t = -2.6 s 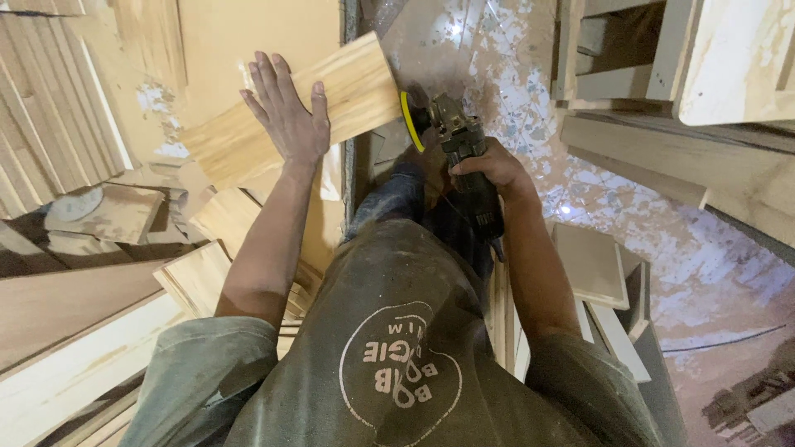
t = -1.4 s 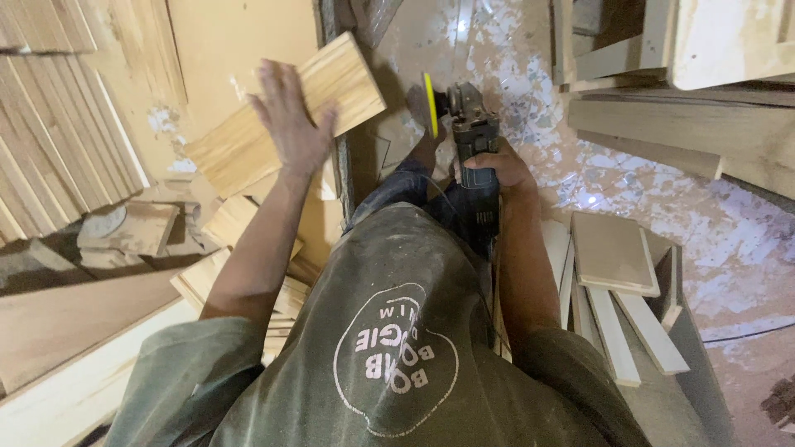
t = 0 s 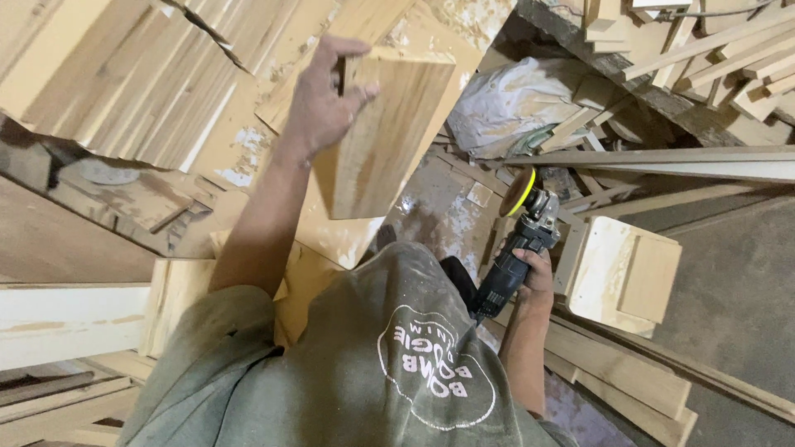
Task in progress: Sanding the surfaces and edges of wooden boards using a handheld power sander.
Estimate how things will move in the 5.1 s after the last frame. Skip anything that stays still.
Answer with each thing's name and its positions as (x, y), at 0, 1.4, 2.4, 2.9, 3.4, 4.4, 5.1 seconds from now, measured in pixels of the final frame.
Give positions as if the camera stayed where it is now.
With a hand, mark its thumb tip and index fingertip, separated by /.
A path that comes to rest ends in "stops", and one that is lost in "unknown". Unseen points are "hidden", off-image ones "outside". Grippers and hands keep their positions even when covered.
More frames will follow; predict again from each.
handheld power sander with yellow disc: (527, 236) (408, 187) (364, 173) (467, 138) (380, 175) (470, 156) (435, 122)
pale wooden board: (383, 130) (360, 167) (355, 170) (356, 170) (359, 164) (359, 162) (342, 173)
left hand: (375, 81)/(364, 54) (317, 176)/(297, 162) (315, 177)/(298, 162) (315, 177)/(297, 162) (314, 178)/(300, 162) (312, 177)/(297, 162) (303, 178)/(282, 166)
right hand: (515, 253)/(513, 236) (414, 209)/(428, 186) (359, 194)/(385, 165) (460, 163)/(481, 142) (382, 195)/(401, 169) (457, 183)/(471, 167) (429, 151)/(443, 136)

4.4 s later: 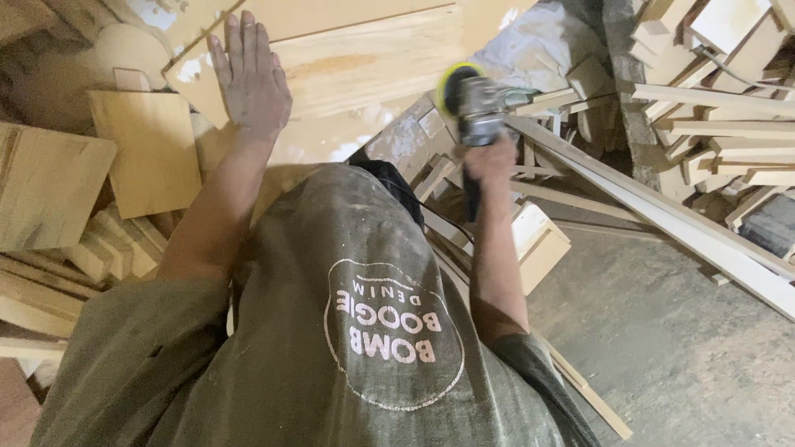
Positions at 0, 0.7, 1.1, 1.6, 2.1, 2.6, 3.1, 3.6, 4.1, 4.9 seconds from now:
handheld power sander with yellow disc: (478, 124) (464, 66) (367, 115) (445, 65) (493, 141) (507, 175) (485, 143) (445, 90) (461, 71) (469, 120)
pale wooden board: (348, 65) (324, 73) (334, 70) (334, 71) (345, 64) (357, 21) (335, 81) (329, 82) (323, 84) (332, 80)
left hand: (277, 58)/(259, 23) (265, 57)/(236, 22) (253, 60)/(234, 26) (253, 59)/(233, 24) (372, 66)/(339, 3) (364, 13)/(331, 30) (342, 112)/(345, 139) (314, 76)/(280, 34) stops
right hand: (453, 149)/(472, 135) (442, 100)/(461, 85) (378, 149)/(388, 111) (435, 105)/(454, 82) (475, 149)/(479, 146) (493, 180)/(491, 177) (456, 160)/(474, 149) (432, 124)/(452, 114) (446, 108)/(464, 93) (448, 152)/(472, 132)

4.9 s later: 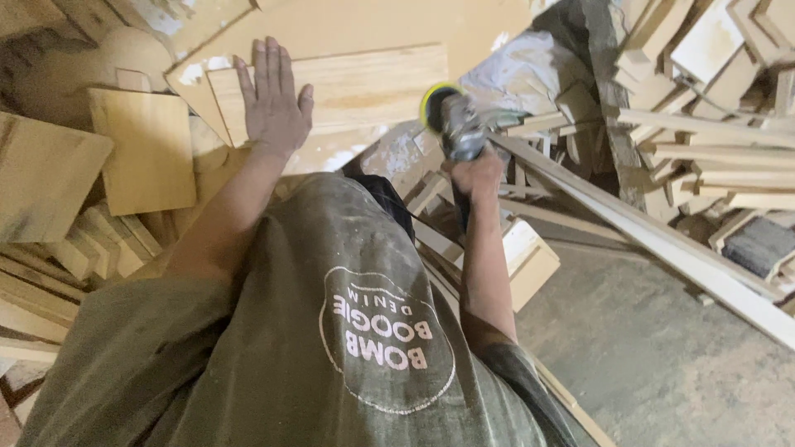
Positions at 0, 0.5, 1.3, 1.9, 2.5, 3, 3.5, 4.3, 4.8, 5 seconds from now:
handheld power sander with yellow disc: (461, 137) (463, 152) (462, 96) (497, 175) (460, 154) (401, 112) (417, 93) (463, 127) (475, 134) (413, 116)
left hand: (312, 89)/(283, 49) (312, 89)/(282, 48) (312, 88)/(282, 48) (361, 121)/(345, 78) (332, 58)/(314, 27) (295, 66)/(279, 32) stops
right hand: (441, 166)/(464, 149) (443, 179)/(465, 161) (444, 131)/(468, 115) (475, 189)/(484, 186) (439, 182)/(456, 169) (402, 149)/(426, 121) (406, 126)/(432, 96) (444, 161)/(465, 143) (451, 165)/(471, 148) (415, 151)/(436, 121)

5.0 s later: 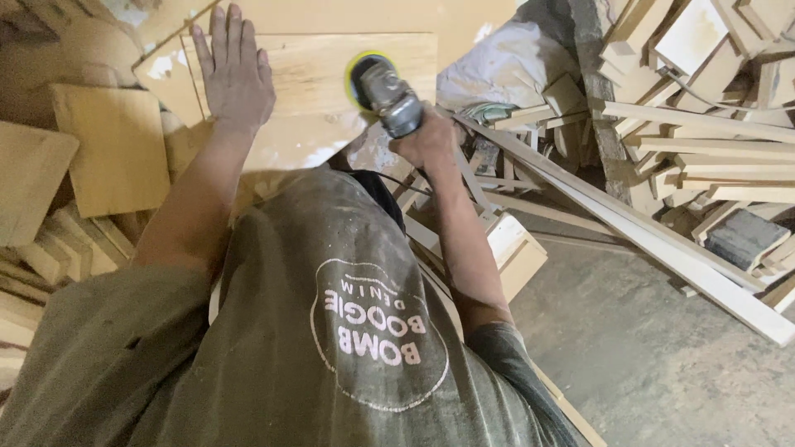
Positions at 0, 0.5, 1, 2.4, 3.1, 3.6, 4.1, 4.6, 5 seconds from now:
handheld power sander with yellow disc: (394, 107) (439, 141) (350, 131) (356, 145) (477, 180) (476, 193) (446, 153) (434, 93) (401, 75)
pale wooden board: (313, 75) (317, 79) (318, 73) (315, 74) (326, 66) (301, 17) (305, 81) (296, 87) (291, 87)
left hand: (266, 54)/(248, 20) (264, 55)/(245, 19) (258, 59)/(249, 24) (256, 61)/(249, 24) (364, 97)/(343, 20) outside/(276, 11) (301, 116)/(301, 128) (278, 76)/(243, 36) (277, 77)/(243, 35)
right hand: (396, 143)/(417, 112) (425, 164)/(445, 152) (357, 154)/(365, 116) (364, 172)/(373, 150) (455, 195)/(463, 188) (454, 201)/(464, 197) (420, 180)/(442, 165) (415, 130)/(438, 115) (392, 114)/(415, 83)

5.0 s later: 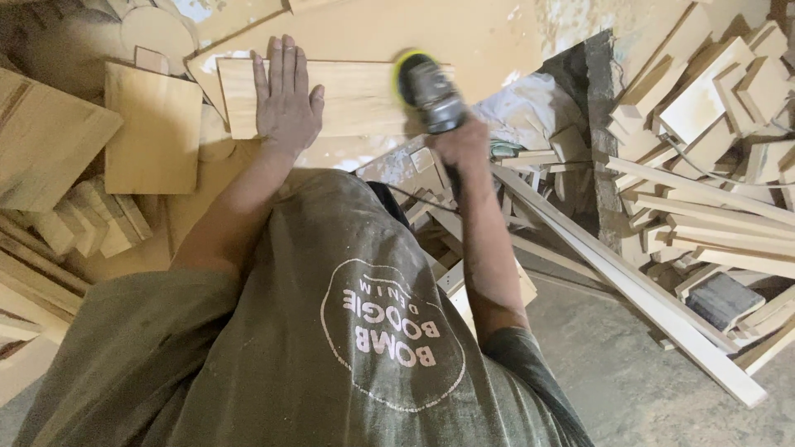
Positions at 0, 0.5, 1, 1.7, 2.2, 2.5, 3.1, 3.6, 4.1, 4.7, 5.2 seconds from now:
handheld power sander with yellow disc: (437, 104) (467, 138) (468, 145) (435, 164) (509, 140) (500, 207) (516, 179) (507, 164) (495, 247) (449, 259) (419, 229)
pale wooden board: (335, 99) (337, 98) (338, 98) (342, 97) (344, 96) (343, 101) (258, 138) (227, 190) stops
wooden board with dark grain streaks: (311, 5) (311, 5) (311, 5) (311, 5) (311, 5) (311, 5) (311, 5) (311, 5) outside (425, 93) (444, 120)
left hand: (324, 88)/(300, 47) (324, 87)/(300, 46) (325, 88)/(299, 46) (324, 84)/(299, 43) (329, 83)/(305, 41) (376, 139)/(374, 62) (309, 159)/(247, 102) (269, 93)/(220, 44) outside (377, 106)/(415, 46) (429, 124)/(438, 89)
right hand: (424, 138)/(448, 113) (447, 168)/(467, 156) (446, 173)/(464, 158) (425, 188)/(447, 171) (482, 156)/(496, 155) (493, 203)/(489, 201) (489, 172)/(487, 163) (501, 168)/(491, 162) (485, 248)/(483, 238) (444, 262)/(442, 254) (404, 238)/(404, 232)

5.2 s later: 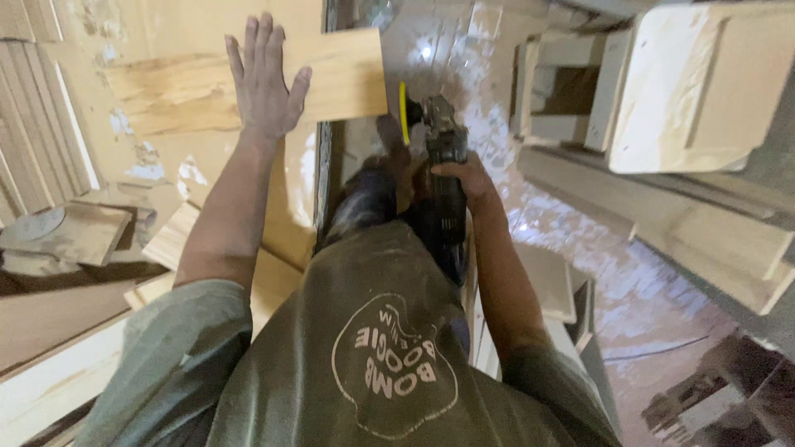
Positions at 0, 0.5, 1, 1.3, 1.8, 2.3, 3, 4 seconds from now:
handheld power sander with yellow disc: (445, 149) (434, 148) (427, 105) (426, 109) (428, 167) (422, 113) (458, 170) (504, 197)
wooden board with dark grain streaks: (248, 84) (280, 61) (303, 56) (323, 66) (333, 76) (327, 78) (305, 141) (84, 190)
left hand: (306, 72)/(280, 32) (308, 71)/(282, 31) (304, 73)/(279, 31) (303, 72)/(278, 32) (302, 69)/(278, 30) (301, 69)/(276, 29) (336, 125)/(311, 49) (143, 15)/outside
right hand: (433, 175)/(434, 166) (423, 175)/(418, 154) (417, 130)/(418, 120) (417, 136)/(415, 125) (417, 189)/(417, 179) (413, 138)/(413, 130) (445, 189)/(444, 178) (490, 214)/(486, 193)

